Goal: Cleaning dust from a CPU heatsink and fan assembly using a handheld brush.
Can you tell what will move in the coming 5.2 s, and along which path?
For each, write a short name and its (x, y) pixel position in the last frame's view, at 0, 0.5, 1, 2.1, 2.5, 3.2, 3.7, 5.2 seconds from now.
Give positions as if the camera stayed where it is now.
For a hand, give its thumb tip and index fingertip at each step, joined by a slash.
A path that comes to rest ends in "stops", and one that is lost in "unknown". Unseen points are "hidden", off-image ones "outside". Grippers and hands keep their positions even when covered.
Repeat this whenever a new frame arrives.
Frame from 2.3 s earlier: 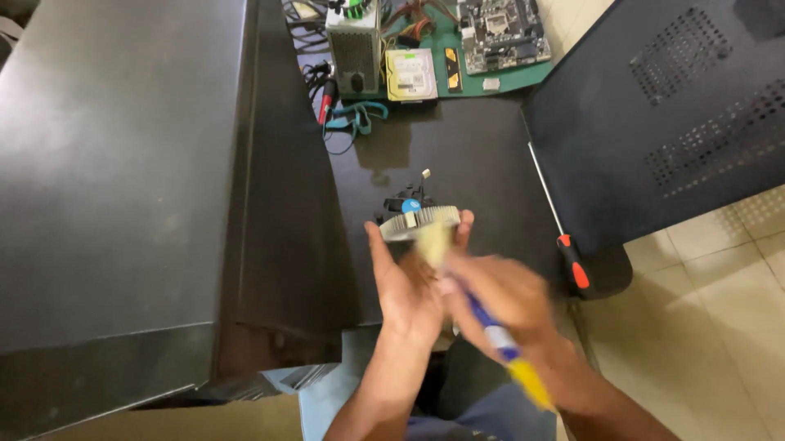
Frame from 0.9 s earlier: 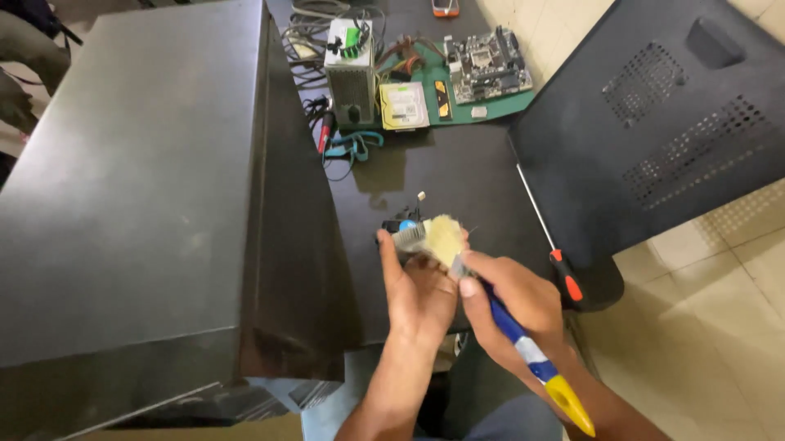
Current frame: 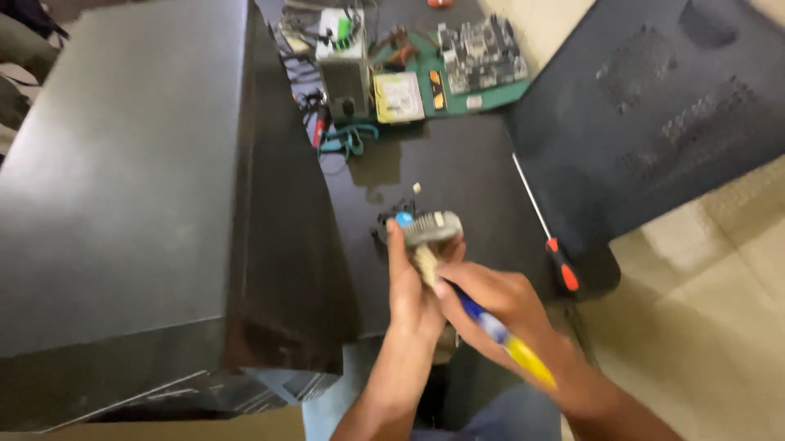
round aluminum finned heatsink: (429, 228) (428, 227) (434, 233) (408, 250) (414, 263) (421, 278) (442, 281) (456, 268)
blue and yellow paintbrush: (481, 316) (501, 320) (514, 324) (558, 347) (614, 339) (596, 360) (590, 353) (588, 358)
left hand: (391, 223)/(440, 223) (395, 229)/(415, 222) (407, 235)/(422, 229) (346, 225)/(401, 201) (357, 231)/(408, 216) (362, 250)/(433, 239) (397, 258)/(468, 241) (447, 272)/(472, 232)
right hand: (441, 287)/(437, 277) (456, 283)/(449, 270) (470, 281)/(459, 268) (496, 324)/(482, 301) (555, 304)/(539, 271) (521, 323)/(500, 310) (524, 316)/(509, 297) (518, 312)/(504, 308)

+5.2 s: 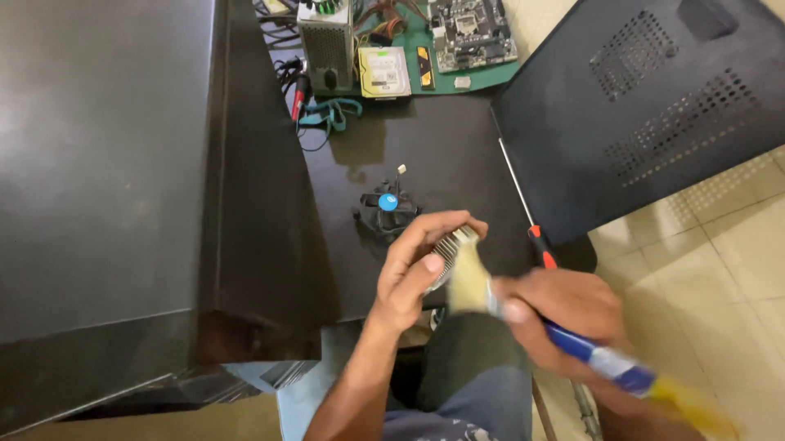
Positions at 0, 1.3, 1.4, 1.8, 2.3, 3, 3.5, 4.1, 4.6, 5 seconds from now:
round aluminum finned heatsink: (449, 255) (451, 256) (447, 255) (441, 255) (433, 250) (435, 252) (428, 246) (422, 247) (423, 250) (417, 259)
blue and yellow paintbrush: (581, 349) (543, 363) (564, 372) (494, 356) (535, 331) (544, 346) (545, 353) (566, 332) (549, 352) (572, 358)
left hand: (441, 259)/(466, 218) (422, 230)/(475, 225) (414, 224)/(469, 222) (401, 217)/(459, 208) (381, 215)/(440, 206) (380, 215)/(436, 210) (378, 209)/(427, 209) (375, 208)/(428, 203) (373, 213)/(430, 203) (370, 220)/(428, 210)
right hand: (513, 302)/(497, 297) (479, 316)/(478, 320) (502, 328)/(487, 311) (454, 320)/(488, 342) (473, 306)/(468, 282) (478, 333)/(455, 295) (477, 340)/(456, 306) (501, 288)/(495, 276) (492, 325)/(487, 296) (505, 322)/(494, 306)

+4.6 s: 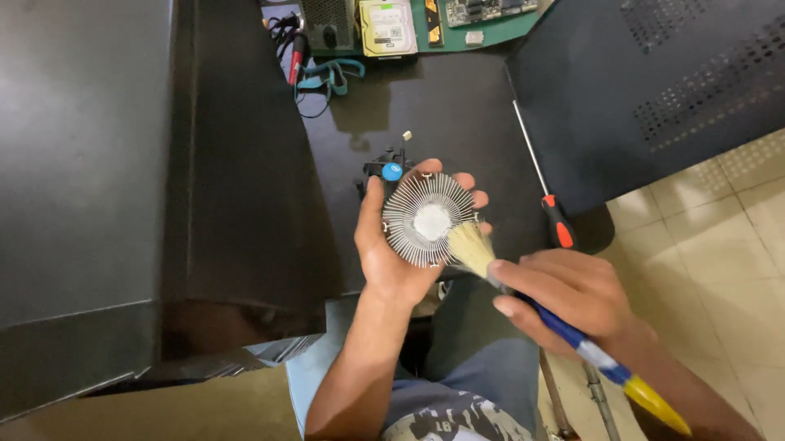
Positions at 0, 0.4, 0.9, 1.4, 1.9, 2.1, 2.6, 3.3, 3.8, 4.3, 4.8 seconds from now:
round aluminum finned heatsink: (429, 219) (423, 229) (423, 227) (430, 231) (448, 212) (460, 218) (431, 224) (428, 223) (417, 227) (431, 229) (440, 235)
blue and yellow paintbrush: (562, 327) (587, 335) (583, 309) (552, 256) (514, 228) (513, 224) (585, 218) (519, 295) (538, 286) (532, 280) (575, 269)
left hand: (376, 179)/(437, 168) (372, 187)/(435, 176) (376, 192)/(436, 178) (379, 199)/(443, 183) (396, 194)/(430, 160) (494, 263)/(453, 158) (417, 205)/(440, 174) (386, 197)/(432, 179) (376, 196)/(428, 178) (398, 191)/(448, 188) (405, 203)/(456, 191)
right hand: (501, 298)/(497, 269) (515, 296)/(504, 279) (505, 283)/(501, 287) (514, 245)/(483, 258) (491, 211)/(484, 217) (479, 210)/(474, 225) (571, 198)/(519, 209) (472, 279)/(513, 300) (479, 256)/(469, 256) (480, 266)/(477, 258) (498, 236)/(484, 215)

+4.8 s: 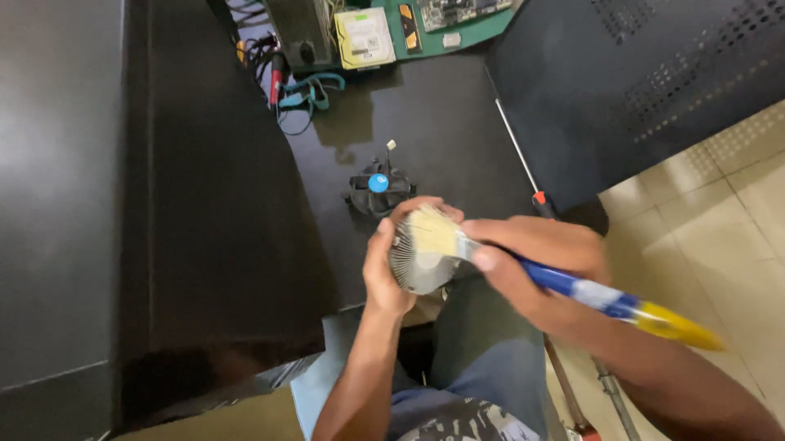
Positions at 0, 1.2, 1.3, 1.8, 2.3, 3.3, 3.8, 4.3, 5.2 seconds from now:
round aluminum finned heatsink: (426, 251) (427, 256) (430, 259) (427, 267) (432, 266) (409, 261) (395, 260) stops
blue and yellow paintbrush: (559, 282) (522, 322) (551, 320) (515, 330) (523, 333) (535, 301) (522, 295) (455, 301) (463, 307)
left hand: (387, 223)/(438, 205) (369, 225)/(451, 209) (378, 222)/(449, 215) (367, 215)/(454, 225) (379, 219)/(460, 216) (377, 235)/(413, 217) (357, 242)/(391, 221) (368, 247)/(396, 219) (364, 249)/(391, 218)
right hand: (479, 254)/(464, 232) (454, 292)/(443, 272) (479, 288)/(476, 287) (453, 308)/(437, 290) (455, 306)/(432, 291) (479, 279)/(483, 244) (467, 263)/(483, 252) (418, 286)/(413, 281) (425, 298)/(417, 298)

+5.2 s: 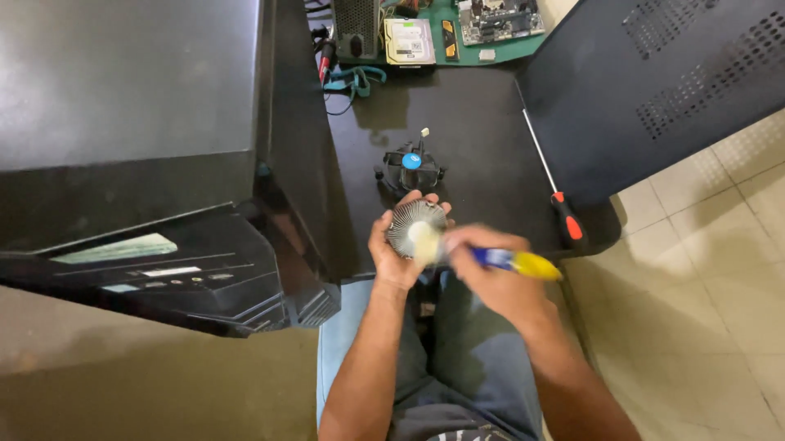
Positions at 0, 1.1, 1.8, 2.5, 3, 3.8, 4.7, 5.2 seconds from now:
round aluminum finned heatsink: (417, 229) (417, 230) (448, 95) (418, 22) (407, 23) (407, 21) (410, 28) (403, 24)
blue and yellow paintbrush: (488, 257) (515, 261) (589, 163) (535, 11) (497, 52) (506, 40) (513, 30) (522, 40)
left hand: (389, 213)/(417, 191) (387, 215)/(415, 192) (404, 79)/(443, 40) outside outside outside outside outside
right hand: (452, 248)/(445, 244) (487, 232)/(479, 216) (570, 131)/(566, 113) (494, 8)/(477, 15) (453, 61)/(449, 69) (464, 48)/(446, 41) (467, 25)/(462, 9) (477, 37)/(476, 59)

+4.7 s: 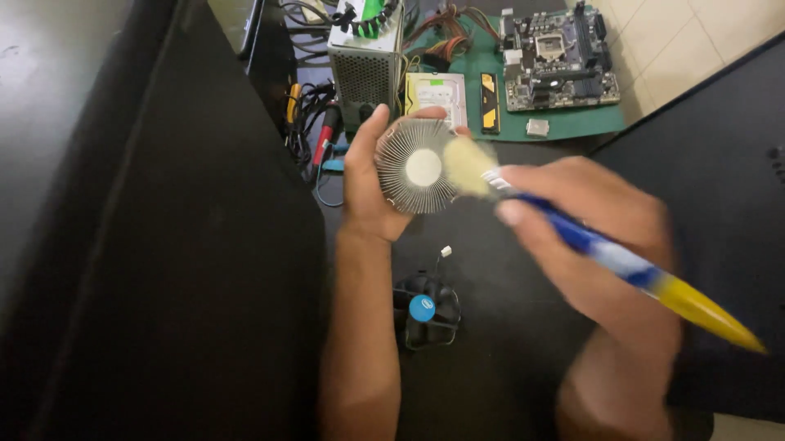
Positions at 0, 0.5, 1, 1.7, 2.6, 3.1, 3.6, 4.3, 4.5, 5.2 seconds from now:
round aluminum finned heatsink: (421, 165) (411, 156) (439, 159) (403, 148) (419, 170) (421, 170) (428, 178) (430, 175) (432, 175) (440, 188)
blue and yellow paintbrush: (589, 241) (595, 210) (518, 173) (628, 210) (612, 240) (634, 234) (638, 237) (679, 204) (639, 185) (630, 226)
left hand: (384, 106)/(442, 114) (378, 110)/(421, 105) (389, 106)/(453, 98) (345, 104)/(389, 87) (372, 109)/(435, 108) (379, 107)/(438, 113) (392, 112)/(455, 122) (396, 117)/(455, 110) (400, 120)/(451, 115) (433, 143)/(452, 137)
right hand: (507, 210)/(501, 183) (522, 192)/(518, 216) (480, 148)/(488, 194) (577, 167)/(544, 149) (514, 219)/(501, 209) (539, 204)/(526, 192) (545, 192)/(528, 187) (609, 158)/(594, 131) (560, 145)/(563, 116) (528, 209)/(517, 173)

